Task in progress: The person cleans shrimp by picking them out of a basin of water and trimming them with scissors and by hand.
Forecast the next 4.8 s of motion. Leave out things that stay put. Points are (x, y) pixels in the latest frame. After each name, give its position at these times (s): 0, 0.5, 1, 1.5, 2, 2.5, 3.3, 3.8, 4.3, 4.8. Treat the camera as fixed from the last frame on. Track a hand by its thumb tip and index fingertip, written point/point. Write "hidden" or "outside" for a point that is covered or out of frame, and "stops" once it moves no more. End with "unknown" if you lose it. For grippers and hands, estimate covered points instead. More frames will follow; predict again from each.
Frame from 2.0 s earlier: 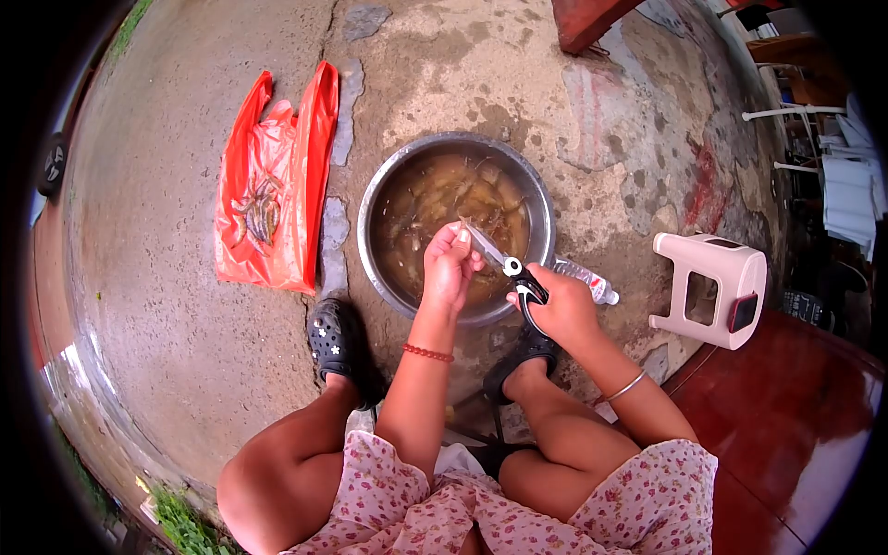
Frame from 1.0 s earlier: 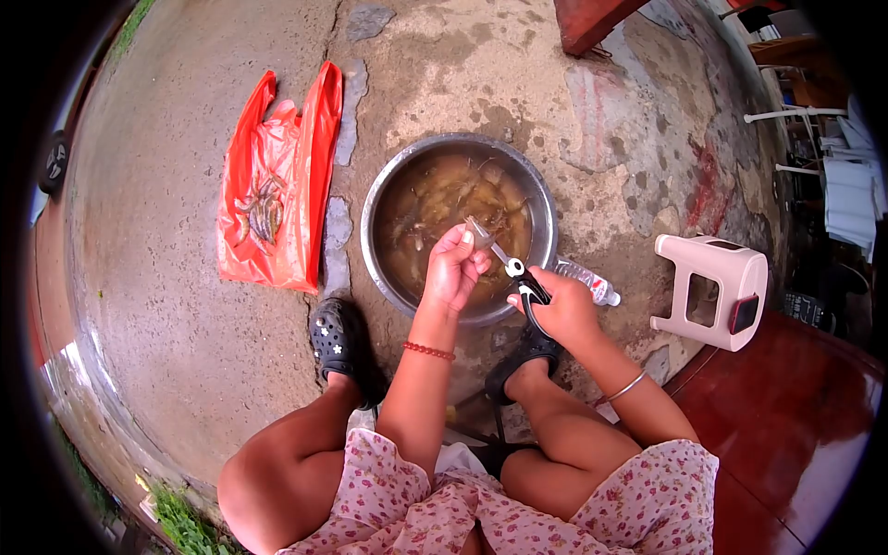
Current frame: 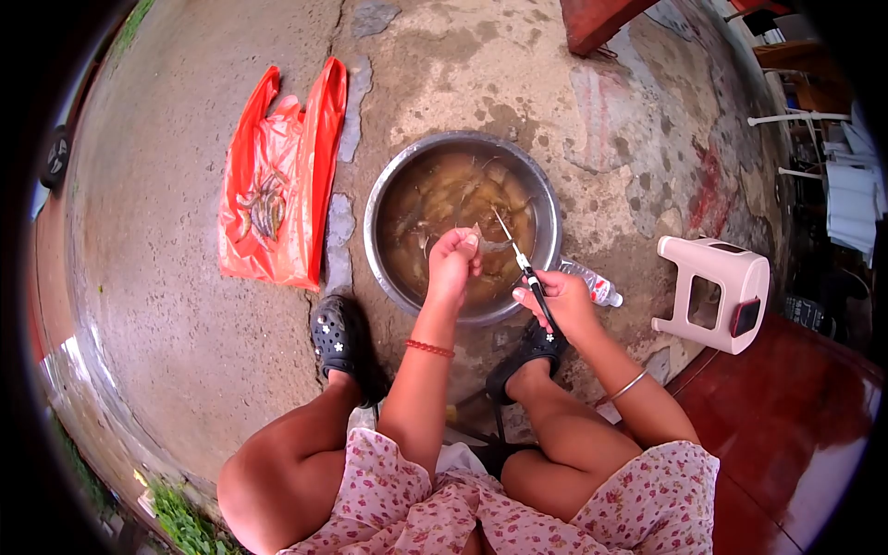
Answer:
black and white scissors: (523, 261) (524, 259) (513, 273) (519, 264) (540, 258) (535, 250) (525, 232) (523, 228) (545, 221) (539, 223)
small grey shrimp: (486, 241) (436, 221) (387, 201) (243, 205) hidden hidden hidden hidden hidden hidden
left hand: (475, 237)/(480, 237) (446, 267)/(440, 259) (385, 198)/(389, 201) (230, 200)/(241, 190) (486, 260)/(488, 251) (476, 255)/(471, 241) (517, 292)/(525, 263) (515, 286)/(515, 248) (477, 284)/(473, 260) (500, 254)/(505, 250)
right hand: (516, 296)/(525, 295) (535, 287)/(540, 279) (528, 294)/(531, 283) (531, 287)/(533, 277) (547, 283)/(554, 275) (542, 275)/(546, 264) (524, 270)/(532, 248) (526, 262)/(532, 243) (538, 254)/(550, 237) (528, 262)/(545, 241)

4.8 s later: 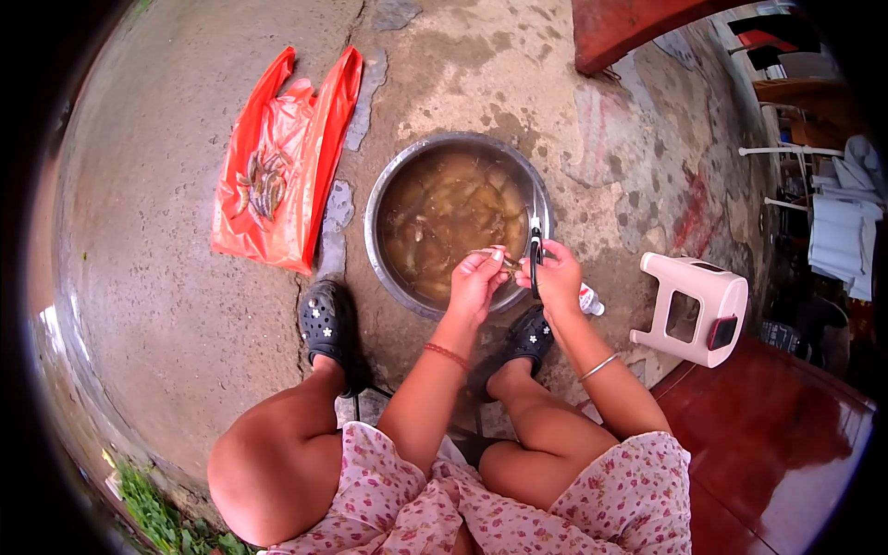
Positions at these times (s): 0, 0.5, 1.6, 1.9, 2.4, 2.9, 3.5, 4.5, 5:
black and white scissors: (536, 226) (533, 248) (509, 259) (512, 257) (509, 259) (507, 260) (506, 261) (490, 279) (486, 280)
small grey shrimp: (502, 258) (470, 221) (462, 218) (460, 217) (456, 217) (453, 217) (447, 218) (439, 240) (442, 247)
left hand: (497, 252)/(501, 249) (470, 218)/(476, 214) (464, 215)/(472, 213) (462, 214)/(467, 214) (463, 213)/(468, 214) (459, 212)/(464, 215) (453, 213)/(458, 217) (446, 229)/(449, 238) (449, 239)/(454, 249)
right hand: (523, 262)/(539, 244) (520, 280)/(530, 252) (511, 294)/(521, 257) (511, 292)/(523, 257) (510, 294)/(521, 259) (510, 294)/(520, 259) (509, 294)/(518, 260) (489, 310)/(498, 297) (482, 307)/(503, 304)

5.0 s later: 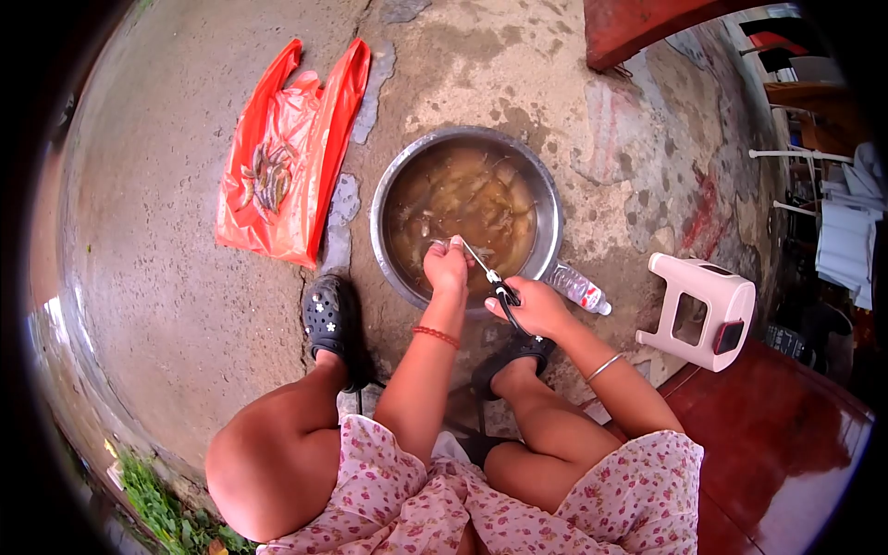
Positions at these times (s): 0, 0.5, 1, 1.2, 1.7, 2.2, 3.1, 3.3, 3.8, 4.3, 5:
black and white scissors: (493, 277) (490, 281) (494, 283) (490, 282) (487, 283) (486, 279) (530, 256) stops
small grey shrimp: (448, 243) (454, 251) (462, 250) (463, 251) (463, 250) (462, 248) (455, 196) stops
left hand: (455, 235)/(460, 245) (454, 240)/(458, 250) (454, 242)/(458, 247) (452, 242)/(456, 247) (450, 243)/(455, 247) (450, 241)/(455, 243) (442, 192)/(453, 187) (443, 191)/(453, 189) (452, 196)/(462, 194) (459, 197)/(467, 193) (449, 193)/(458, 188)
right hand: (488, 305)/(509, 302) (485, 307)/(508, 308) (485, 302)/(508, 307) (483, 299)/(508, 304) (482, 296)/(509, 301) (484, 292)/(512, 301) (536, 295)/(536, 269) (538, 296)/(538, 268) (532, 291)/(535, 273) (537, 291)/(535, 270) (539, 291)/(540, 268)

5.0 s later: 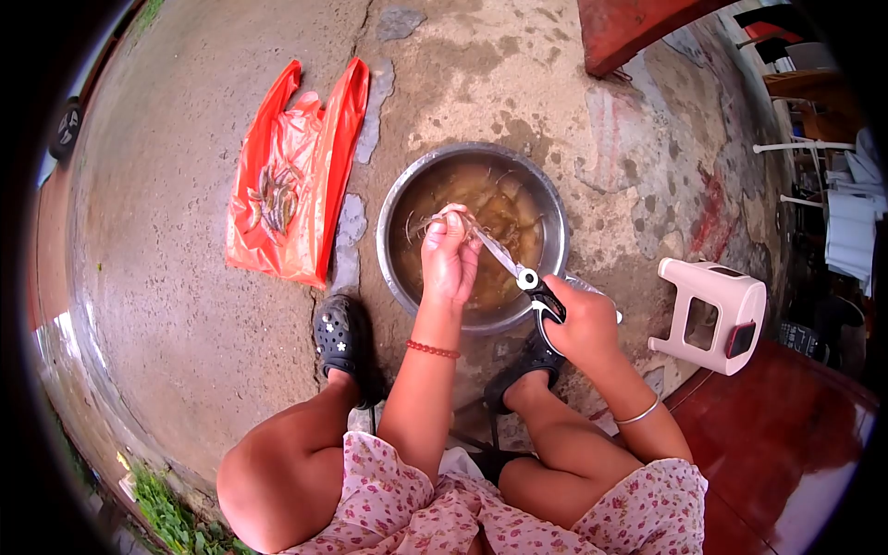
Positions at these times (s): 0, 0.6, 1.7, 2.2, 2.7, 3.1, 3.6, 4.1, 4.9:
black and white scissors: (527, 279) (530, 277) (520, 274) (506, 280) (514, 278) stops
small grey shrimp: (459, 218) (463, 221) (460, 215) (466, 217) (472, 215) (501, 220) stops
left hand: (452, 212)/(461, 207) (455, 217)/(463, 212) (445, 208)/(454, 198) (448, 210)/(456, 199) (458, 209)/(466, 200) (486, 212)/(496, 207) (501, 218)/(508, 212) stops
right hand: (546, 307)/(546, 284) (548, 312)/(550, 287) (541, 304)/(542, 275) (521, 310)/(526, 291) (514, 286)/(512, 284) (530, 251)/(534, 242) (528, 249)/(534, 241) (521, 247)/(525, 242) (528, 251)/(536, 245)

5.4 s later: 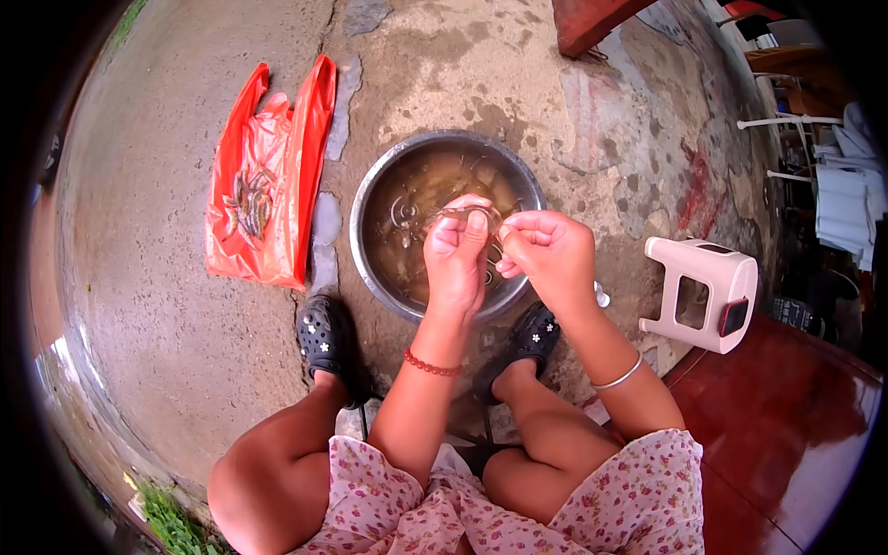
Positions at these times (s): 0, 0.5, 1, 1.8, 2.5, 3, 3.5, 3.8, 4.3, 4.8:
small grey shrimp: (475, 210) (477, 209) (481, 210) (480, 210) (477, 219) (484, 215) (483, 217) (484, 222) (490, 229) (489, 221)
left hand: (478, 214)/(480, 201) (478, 213)/(478, 202) (479, 212)/(483, 203) (478, 211)/(481, 200) (464, 216)/(472, 199) (481, 211)/(495, 204) (482, 219)/(489, 212) stops
right hand: (504, 229)/(503, 231) (500, 226)/(499, 226) (500, 237)/(511, 234) (498, 236)/(506, 232) (515, 235)/(520, 226) (509, 241)/(511, 220) (505, 241)/(509, 226) (505, 239)/(509, 231) (510, 235)/(504, 225) (518, 240)/(518, 223)

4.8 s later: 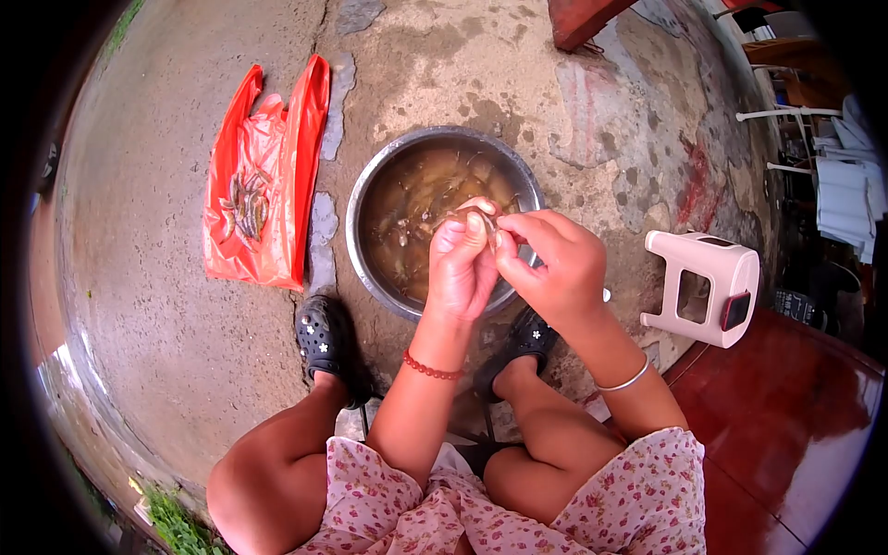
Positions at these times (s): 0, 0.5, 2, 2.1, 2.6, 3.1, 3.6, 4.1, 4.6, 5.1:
small grey shrimp: (483, 218) (485, 228) (479, 219) (482, 219) (484, 218) (484, 217) (481, 220) (474, 219) (466, 217) (412, 227)
left hand: (473, 216)/(488, 213) (475, 219)/(490, 214) (470, 222)/(483, 212) (476, 228)/(484, 214) (475, 219)/(495, 218) (473, 215)/(491, 217) (466, 214)/(478, 217) (452, 210)/(470, 205) (441, 207)/(459, 202) (419, 225)/(422, 229)
right hand: (513, 236)/(513, 219) (503, 240)/(502, 225) (503, 241)/(510, 224) (506, 242)/(512, 228) (505, 242)/(520, 235) (508, 248)/(524, 236) (511, 251)/(527, 241) (518, 252)/(529, 242) (529, 245)/(541, 235) (510, 220)/(511, 221)

